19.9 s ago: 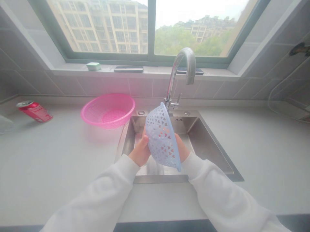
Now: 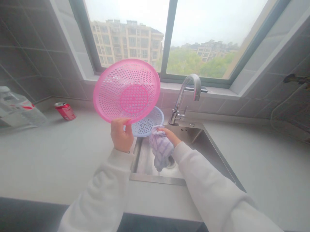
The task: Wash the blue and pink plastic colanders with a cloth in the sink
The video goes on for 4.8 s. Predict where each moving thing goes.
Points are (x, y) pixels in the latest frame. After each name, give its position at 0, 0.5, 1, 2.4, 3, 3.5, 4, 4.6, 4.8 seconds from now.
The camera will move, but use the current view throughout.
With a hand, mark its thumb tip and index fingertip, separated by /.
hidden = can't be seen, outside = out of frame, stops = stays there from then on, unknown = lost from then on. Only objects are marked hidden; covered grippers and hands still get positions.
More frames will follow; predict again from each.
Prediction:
blue plastic colander: (148, 124) (104, 116) (114, 115) stops
pink plastic colander: (127, 92) (128, 96) (163, 123) (179, 145) (175, 146) (171, 145) (168, 144) (163, 146) (161, 144)
lavender striped cloth: (161, 148) (149, 141) (201, 143) (180, 149) (180, 157) hidden hidden (173, 142) (167, 150)
left hand: (129, 121)/(129, 120) (135, 125)/(137, 123) (155, 139)/(157, 139) (164, 139)/(158, 127) (169, 141)/(162, 132) unknown
right hand: (156, 129)/(156, 129) (144, 125)/(145, 126) (205, 128)/(205, 126) (173, 136)/(169, 132) (169, 138)/(166, 135) unknown

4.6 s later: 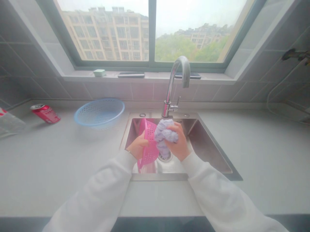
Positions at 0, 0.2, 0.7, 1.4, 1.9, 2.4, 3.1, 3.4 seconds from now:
pink plastic colander: (148, 144) (146, 141) (144, 135) (147, 137) (148, 141) (147, 143) (151, 145) (148, 147)
lavender striped cloth: (165, 136) (159, 145) (153, 147) (158, 148) (164, 146) (161, 140) (166, 139) (161, 143)
left hand: (152, 148)/(156, 127) (154, 155)/(160, 130) (155, 151)/(161, 131) (155, 155)/(162, 130) (157, 157)/(162, 129) (153, 157)/(162, 130) (156, 160)/(167, 134) (155, 157)/(165, 132)
right hand: (166, 139)/(164, 129) (158, 140)/(155, 128) (151, 142)/(150, 133) (156, 141)/(155, 135) (160, 136)/(160, 127) (161, 136)/(161, 124) (168, 131)/(166, 125) (162, 140)/(159, 133)

